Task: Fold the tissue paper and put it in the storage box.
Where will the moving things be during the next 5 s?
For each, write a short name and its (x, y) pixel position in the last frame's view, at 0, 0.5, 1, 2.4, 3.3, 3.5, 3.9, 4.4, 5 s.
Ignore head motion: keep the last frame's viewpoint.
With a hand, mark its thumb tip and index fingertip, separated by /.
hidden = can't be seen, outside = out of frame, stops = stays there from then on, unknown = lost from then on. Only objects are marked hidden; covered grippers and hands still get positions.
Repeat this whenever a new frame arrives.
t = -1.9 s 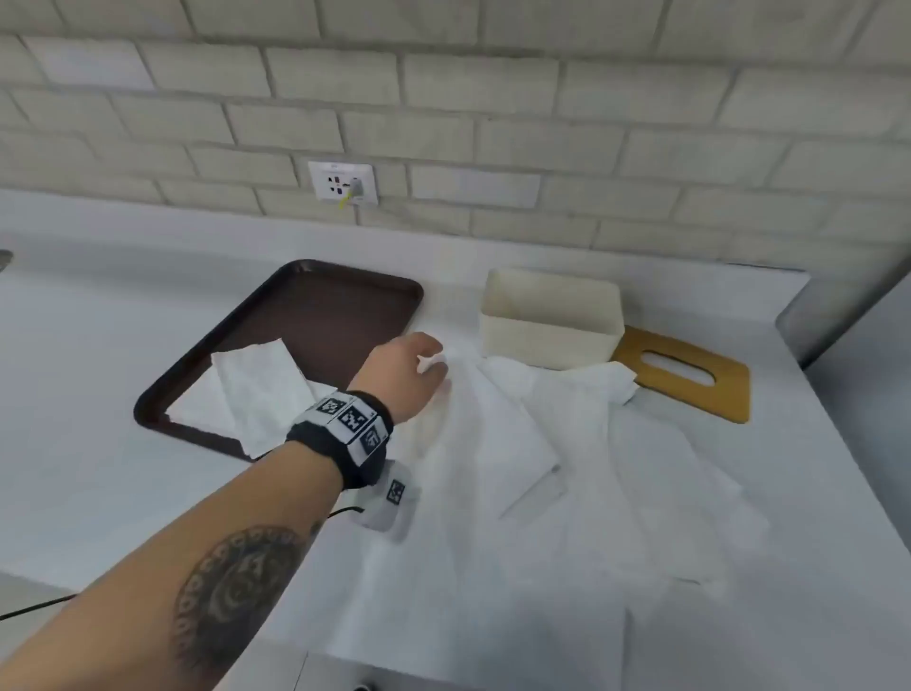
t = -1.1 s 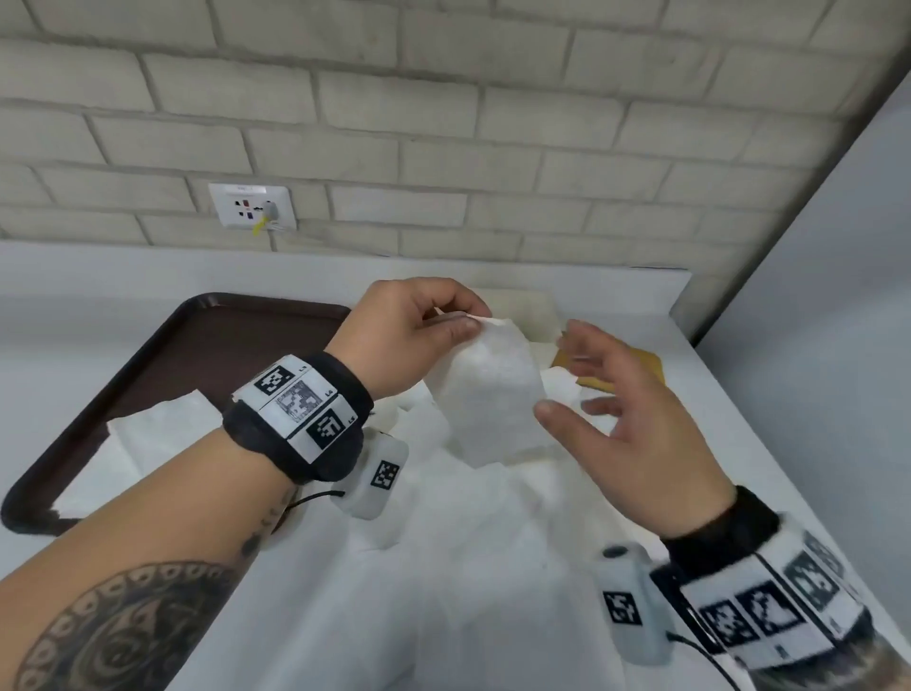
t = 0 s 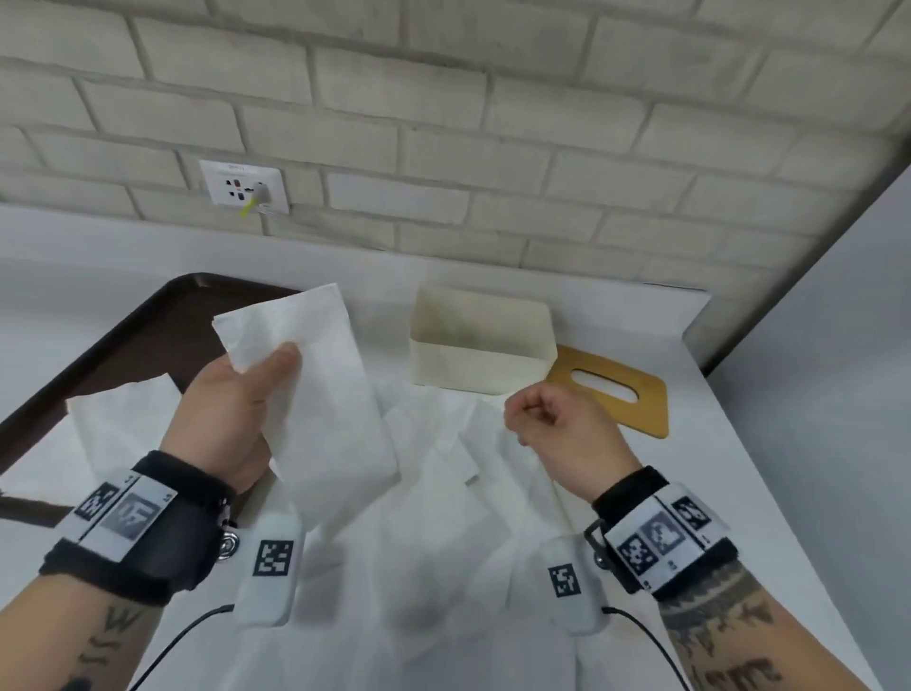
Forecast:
white folded tissue stack: (316, 406) (295, 421) (344, 430) (436, 456) (435, 436) (395, 427) (305, 431) (349, 430) (430, 437)
left hand: (292, 346)/(309, 342) (278, 367)/(299, 367) (330, 376)/(350, 376) (389, 395)/(431, 409) (406, 374)/(444, 390) (353, 351)/(389, 362) (270, 369)/(305, 377) (313, 371)/(347, 382) (360, 353)/(431, 376)
right hand: (510, 411)/(505, 413) (425, 469)/(438, 468) (513, 455)/(520, 455) (488, 445)/(474, 423) (460, 405)/(482, 393) (448, 436)/(457, 442) (472, 429)/(508, 399) (532, 409)/(537, 408) (458, 380)/(458, 384)

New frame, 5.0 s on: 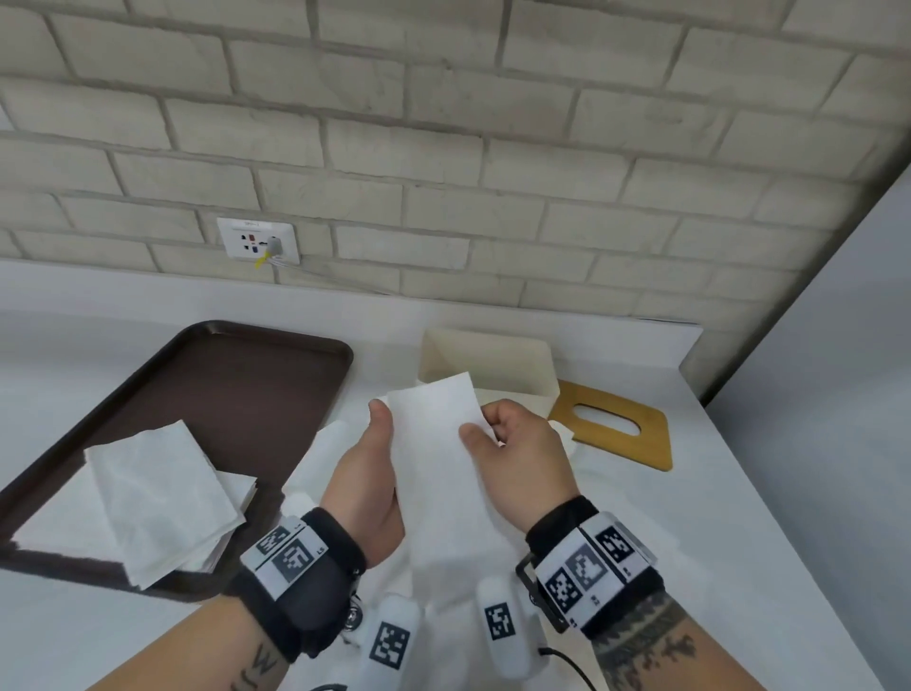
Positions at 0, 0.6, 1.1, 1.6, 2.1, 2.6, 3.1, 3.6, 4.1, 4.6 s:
white folded tissue stack: (441, 477) (398, 458) (349, 479) (355, 486) (375, 473) (454, 473) (457, 465) (352, 480) (297, 501) (361, 473)
left hand: (373, 398)/(440, 417) (362, 404)/(392, 406) (314, 428)/(341, 429) (321, 431)/(348, 435) (347, 413)/(375, 417) (398, 382)/(454, 403) (424, 402)/(460, 405) (312, 403)/(342, 406) (256, 429)/(290, 433) (325, 408)/(353, 412)
right hand: (467, 422)/(467, 425) (507, 444)/(512, 428) (466, 488)/(504, 478) (467, 495)/(491, 485) (526, 436)/(528, 415) (467, 420)/(486, 381) (470, 419)/(498, 386) (444, 431)/(452, 442) (411, 423)/(425, 415) (515, 452)/(514, 431)

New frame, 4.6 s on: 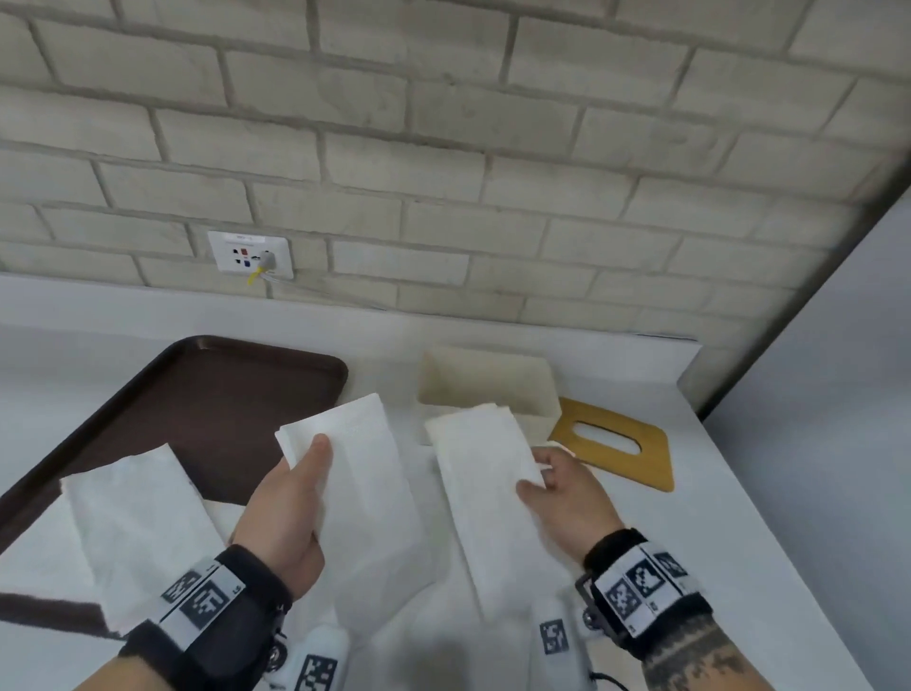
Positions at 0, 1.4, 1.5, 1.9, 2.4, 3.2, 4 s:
white folded tissue stack: (362, 506) (422, 524) (418, 525) (427, 518) (416, 522) (337, 510) (412, 488)
left hand: (324, 438)/(353, 439) (358, 438)/(431, 454) (352, 432)/(437, 452) (411, 455)/(442, 452) (381, 460)/(407, 457) (309, 454)/(339, 455) (366, 410)/(436, 425)
right hand: (521, 481)/(519, 458) (469, 467)/(462, 452) (468, 467)/(460, 451) (468, 461)/(466, 448) (485, 479)/(480, 454) (494, 446)/(505, 456) (447, 409)/(444, 408)

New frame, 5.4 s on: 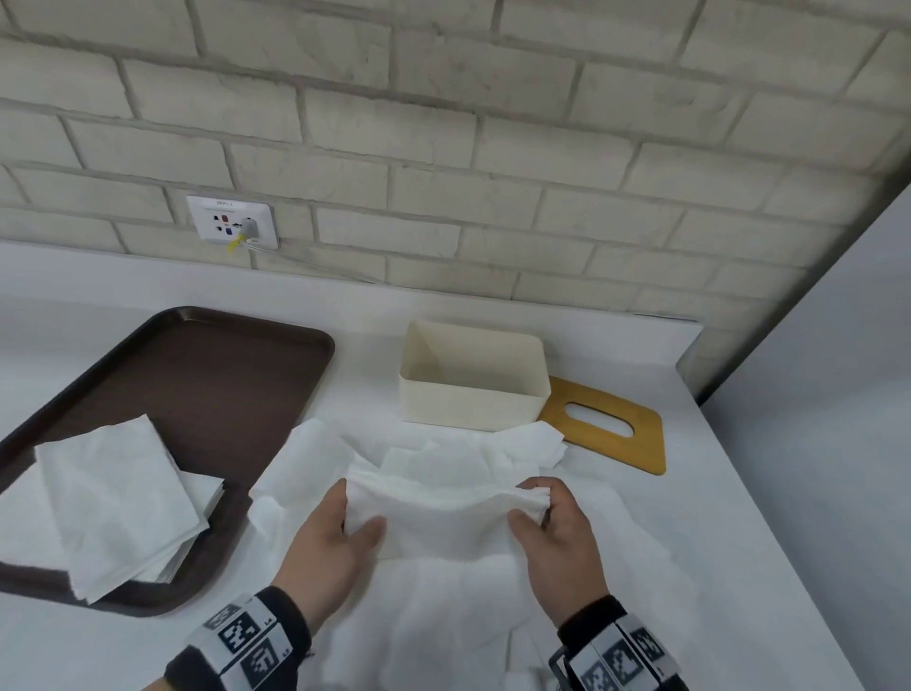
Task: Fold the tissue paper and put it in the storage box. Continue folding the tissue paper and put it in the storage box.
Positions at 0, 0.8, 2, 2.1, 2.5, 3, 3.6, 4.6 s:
white folded tissue stack: (444, 520) (481, 453) (443, 385) stops
white folded tissue stack: hidden (446, 537) (408, 479) (407, 479) (405, 495) (408, 482) (426, 513) (424, 512)
cream storage box: (474, 375) (474, 375) (461, 378) (462, 376) (457, 375) (449, 381) stops
left hand: (373, 518)/(379, 491) (399, 455)/(410, 447) (366, 451)/(373, 451) (365, 451)/(373, 448) (350, 460)/(360, 458) (374, 416)/(379, 419) (424, 452)/(425, 463) (406, 451)/(419, 463)
right hand: (513, 517)/(513, 500) (504, 434)/(501, 419) (461, 353)/(470, 344) (457, 346)/(472, 354) (453, 414)/(444, 416) (443, 382)/(433, 384) (536, 514)/(534, 511) (630, 471)/(631, 469)

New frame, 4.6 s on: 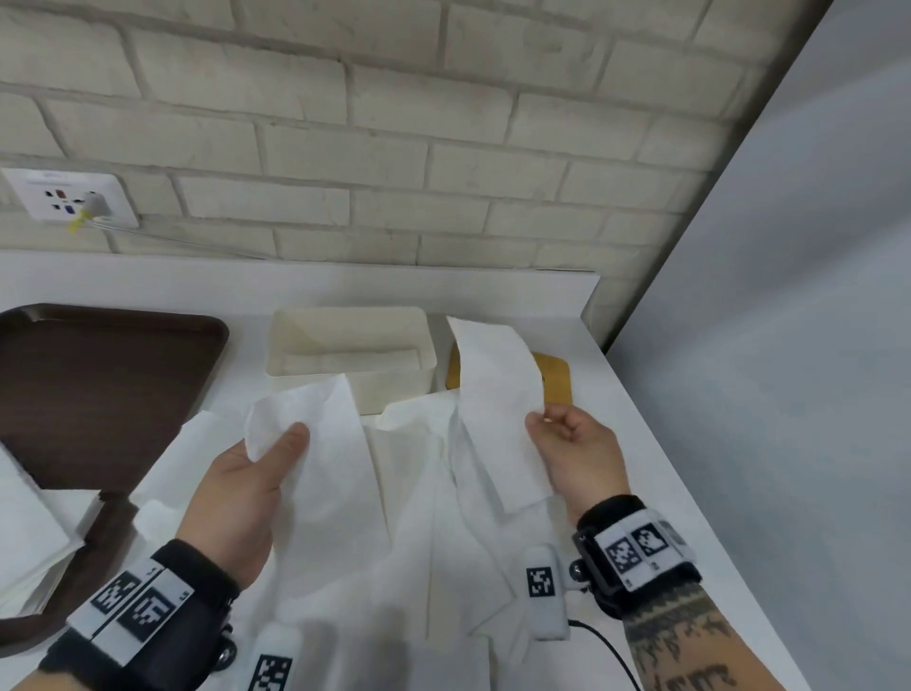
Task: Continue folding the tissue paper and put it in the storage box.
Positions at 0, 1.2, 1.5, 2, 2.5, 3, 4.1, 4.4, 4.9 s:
white folded tissue stack: (327, 484) (333, 482) (329, 478) (346, 482) (334, 471) (351, 494) (352, 474) (356, 490) (370, 473)
left hand: (300, 426)/(319, 437) (306, 433)/(329, 440) (304, 428)/(326, 433) (323, 429)/(342, 436) (309, 421)/(333, 424) (270, 418)/(333, 426) (298, 490)/(275, 441) (321, 507)/(278, 432) (305, 487)/(270, 422)
right hand: (529, 414)/(530, 412) (519, 428)/(529, 424) (530, 459)/(549, 461) (507, 499)/(539, 499) (559, 436)/(583, 460) (391, 473)/(384, 450) (428, 468)/(431, 439) (398, 493)/(423, 430) (431, 475)/(443, 430)

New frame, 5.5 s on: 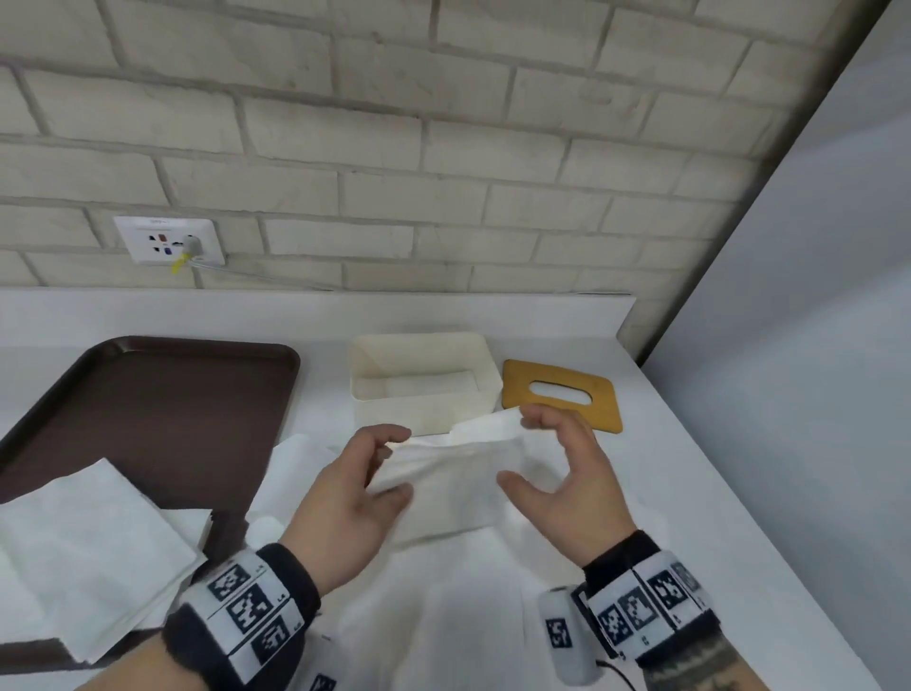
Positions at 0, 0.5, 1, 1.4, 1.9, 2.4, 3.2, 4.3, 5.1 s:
white folded tissue stack: (448, 487) (376, 464) (397, 507) (328, 522) (345, 529) (373, 506) (434, 497) (463, 498) (464, 469)
left hand: (406, 485)/(410, 442) (371, 454)/(367, 427) (406, 476)/(397, 455) (311, 499)/(317, 471) (327, 511)/(334, 483) (356, 483)/(363, 461) (420, 446)/(427, 428) (411, 513)/(404, 472) (440, 447)/(429, 412)
right hand: (500, 474)/(521, 412) (398, 448)/(398, 428) (450, 433)/(451, 422) (474, 474)/(501, 452) (497, 452)/(507, 456) (524, 426)/(536, 429) (428, 391)/(426, 380) (518, 513)/(526, 472) (475, 458)/(477, 448)

